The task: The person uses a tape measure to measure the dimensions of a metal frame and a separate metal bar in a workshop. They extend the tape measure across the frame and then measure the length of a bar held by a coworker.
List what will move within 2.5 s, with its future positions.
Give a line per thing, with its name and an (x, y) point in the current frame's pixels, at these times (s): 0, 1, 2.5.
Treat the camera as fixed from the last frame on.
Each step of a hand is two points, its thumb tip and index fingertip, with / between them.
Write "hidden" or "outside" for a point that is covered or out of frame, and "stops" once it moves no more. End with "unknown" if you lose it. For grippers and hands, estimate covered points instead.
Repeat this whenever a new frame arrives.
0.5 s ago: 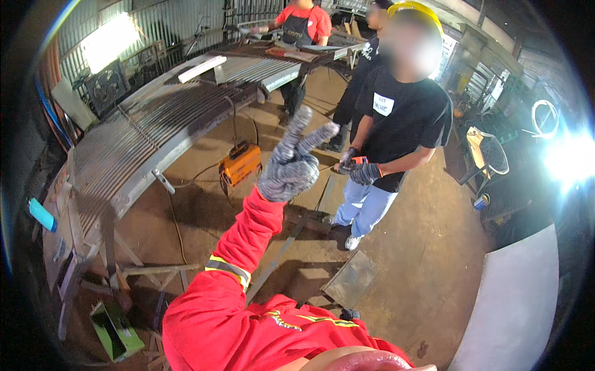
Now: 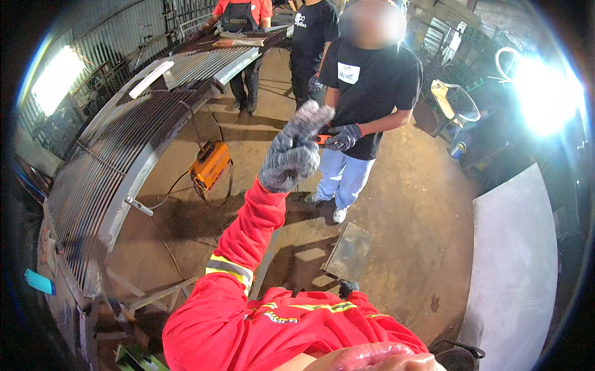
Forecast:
left hand: (309, 150)/(313, 107) (174, 58)/(183, 56) (414, 222)/(411, 221)
right hand: (341, 281)/(339, 284) (337, 288)/(340, 283) (472, 261)/(471, 259)

